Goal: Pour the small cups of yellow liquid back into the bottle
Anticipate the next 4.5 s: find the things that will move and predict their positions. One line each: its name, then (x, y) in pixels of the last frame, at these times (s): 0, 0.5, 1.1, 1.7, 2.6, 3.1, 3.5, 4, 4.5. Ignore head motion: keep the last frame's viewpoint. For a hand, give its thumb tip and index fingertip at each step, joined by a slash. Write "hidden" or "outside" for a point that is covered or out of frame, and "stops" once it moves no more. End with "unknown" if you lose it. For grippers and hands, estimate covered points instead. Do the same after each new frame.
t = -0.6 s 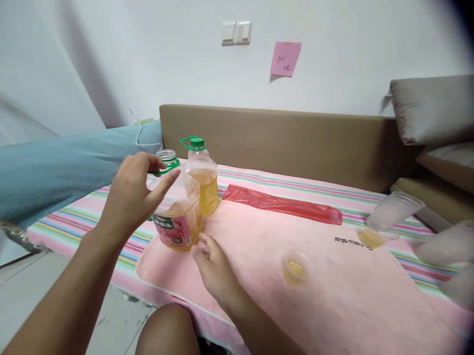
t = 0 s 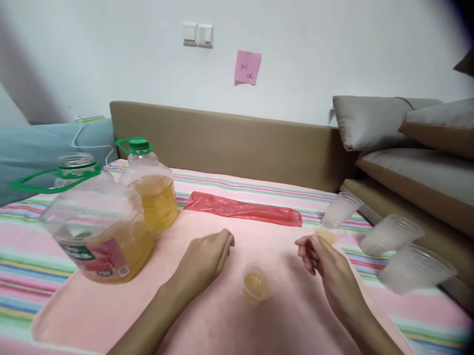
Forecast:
small clear plastic cup: (256, 284) (260, 282) (261, 282) (271, 268) (316, 223) (309, 226) stops
left hand: (226, 238)/(230, 250) (227, 251)/(228, 257) (233, 262)/(232, 269) (245, 271)/(244, 282) (261, 294)/(262, 308) (262, 295)/(262, 309) (262, 297)/(261, 311) (261, 298)/(261, 313) (262, 303)/(263, 317)
right hand: (312, 235)/(296, 245) (261, 295)/(271, 258) (261, 296)/(267, 260) (271, 276)/(280, 244) (309, 216)/(322, 201) (305, 224)/(312, 207) (309, 225)/(319, 204) (308, 228)/(317, 204) (344, 198)/(344, 188)

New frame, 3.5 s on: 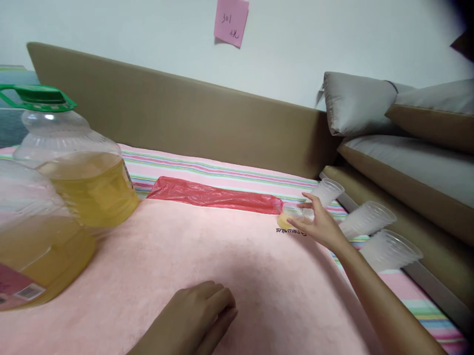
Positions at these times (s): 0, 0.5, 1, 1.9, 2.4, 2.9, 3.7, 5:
stack of clear plastic cups: (389, 251) (389, 251) (389, 251) (389, 251) (403, 256) (364, 269) (255, 305) (275, 289)
left hand: (232, 310)/(232, 325) (232, 310)/(231, 327) (232, 318)/(232, 335) (237, 320)/(234, 336) (235, 320)/(234, 335) (237, 318)/(236, 327) (258, 337)/(242, 261) (228, 318)/(224, 258)
right hand: (289, 216)/(301, 194) (288, 219)/(299, 194) (333, 188)/(331, 176) unknown

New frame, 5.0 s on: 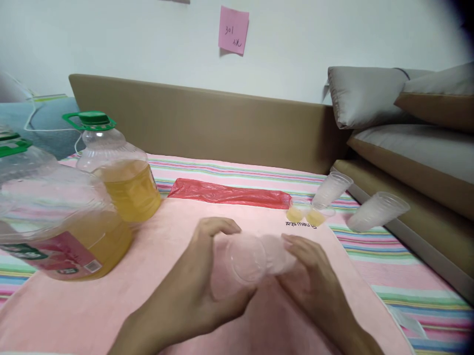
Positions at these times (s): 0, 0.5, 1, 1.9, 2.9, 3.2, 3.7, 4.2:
stack of clear plastic cups: (277, 254) (431, 239) (404, 242) (398, 244) stops
small clear plastic cup: (238, 262) (209, 256) (218, 263) (223, 267) (243, 269) stops
left hand: (242, 281)/(236, 233) (211, 270)/(208, 231) (219, 274)/(221, 236) (218, 280)/(227, 240) (212, 236)/(216, 219) (210, 229)/(209, 229) (206, 232)/(209, 220) (211, 234)/(210, 224)
right hand: (283, 266)/(285, 245) (386, 238)/outside (380, 238)/(449, 252) (386, 237)/(458, 247) (235, 299)/(253, 246) (240, 288)/(253, 243) (244, 281)/(259, 238) (244, 279)/(260, 237)

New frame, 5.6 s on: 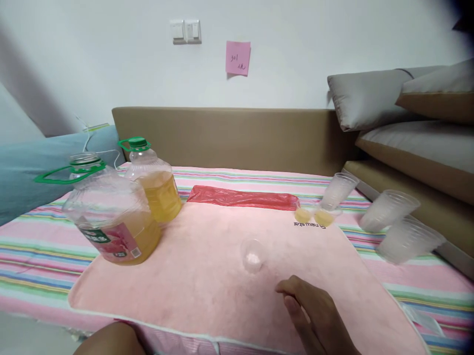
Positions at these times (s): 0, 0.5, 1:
right hand: (288, 298)/(279, 297) (285, 299)/(276, 294) (291, 292)/(279, 286)

